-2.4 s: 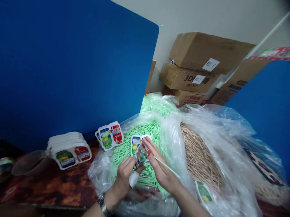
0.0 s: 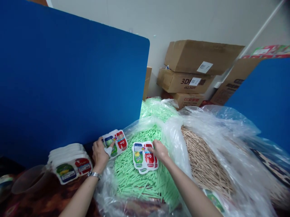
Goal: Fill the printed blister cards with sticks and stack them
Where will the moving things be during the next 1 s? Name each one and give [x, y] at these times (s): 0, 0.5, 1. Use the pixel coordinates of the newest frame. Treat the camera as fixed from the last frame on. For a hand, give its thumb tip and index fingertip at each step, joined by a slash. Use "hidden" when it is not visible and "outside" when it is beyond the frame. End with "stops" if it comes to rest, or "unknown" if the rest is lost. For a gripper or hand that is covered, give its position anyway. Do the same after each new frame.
printed blister card with green and red cans: [145, 155] [144, 152] [152, 163]
left hand: [112, 142]/[103, 137] [137, 156]/[128, 141] [151, 172]/[151, 168]
right hand: [150, 147]/[153, 146] [152, 144]/[152, 147] [159, 162]/[157, 165]

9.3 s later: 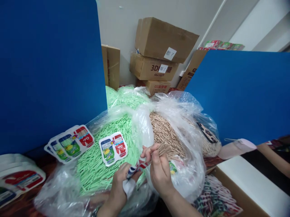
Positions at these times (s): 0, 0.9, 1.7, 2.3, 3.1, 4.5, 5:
printed blister card with green and red cans: [137, 167] [136, 166] [136, 170] [136, 169] [130, 165] [121, 166] hidden
bunch of brown sticks: [162, 149] [156, 157] [155, 158] [153, 160] [147, 164] hidden hidden
left hand: [139, 171]/[136, 178] [136, 170]/[135, 176] [138, 175]/[134, 180] [138, 177]/[135, 180] [134, 168]/[129, 174] [126, 171]/[127, 164] unknown
right hand: [155, 153]/[151, 154] [151, 158]/[145, 157] [151, 159]/[146, 158] [150, 159]/[143, 158] [142, 153]/[136, 144] [137, 165]/[128, 149] unknown

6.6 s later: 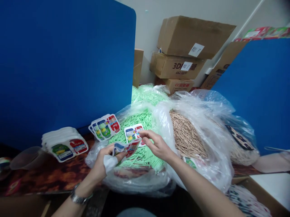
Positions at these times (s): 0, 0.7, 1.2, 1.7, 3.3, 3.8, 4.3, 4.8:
printed blister card with green and red cans: [126, 149] [127, 154] [125, 189] [127, 188] [120, 179] [121, 142] [119, 142] [118, 141]
bunch of green sticks: hidden hidden hidden hidden hidden [140, 158] [137, 163] [145, 153]
left hand: [125, 153]/[122, 156] [123, 160]/[125, 161] [127, 184]/[130, 187] [126, 191]/[117, 193] [117, 175]/[120, 181] [117, 139]/[121, 138] unknown
right hand: [140, 144]/[136, 143] [139, 144]/[135, 143] [150, 157]/[149, 158] [145, 161]/[143, 161] [137, 162]/[136, 163] [133, 157]/[133, 159] [124, 154]/[127, 157] [139, 140]/[139, 145]

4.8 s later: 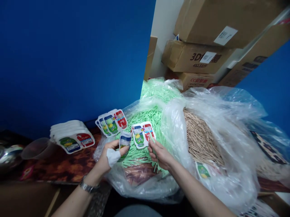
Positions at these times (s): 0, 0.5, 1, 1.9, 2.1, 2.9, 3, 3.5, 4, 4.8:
printed blister card with green and red cans: [126, 141] [128, 148] [132, 151] [144, 150] [144, 149] [145, 151] [145, 151] [146, 152] [144, 150] [142, 150]
bunch of green sticks: [155, 156] [155, 166] [156, 161] [171, 137] [163, 141] [162, 143] [163, 144] [164, 143] [158, 145] hidden
left hand: [128, 148]/[128, 146] [130, 155]/[129, 153] [133, 157]/[132, 157] [145, 161]/[142, 164] [144, 160]/[143, 163] [145, 162]/[144, 164] [145, 163]/[143, 165] [145, 163]/[143, 165] [145, 160]/[145, 161] [137, 154]/[139, 151]
right hand: [149, 141]/[148, 146] [159, 170]/[156, 170] [155, 159]/[155, 162] [169, 135]/[162, 137] [163, 139]/[156, 144] [164, 140]/[155, 145] [164, 142]/[157, 145] [167, 139]/[159, 144] [156, 145]/[150, 146] [152, 141]/[149, 136]

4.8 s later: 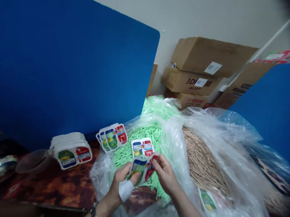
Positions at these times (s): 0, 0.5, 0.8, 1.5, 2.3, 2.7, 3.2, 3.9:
printed blister card with green and red cans: [143, 168] [136, 163] [118, 139] [116, 137] stops
printed blister card with green and red cans: [143, 148] [143, 148] [143, 148] [148, 145] [165, 150] [177, 177] [189, 187] [181, 188]
left hand: [138, 173]/[140, 170] [131, 162]/[130, 160] [115, 138]/[114, 138] [121, 145]/[115, 134] unknown
right hand: [154, 158]/[150, 153] [146, 159]/[143, 153] [149, 144]/[149, 140] [153, 138]/[153, 139] [158, 148]/[154, 152] [184, 166]/[178, 164] [196, 183]/[189, 175] [201, 181]/[198, 178]

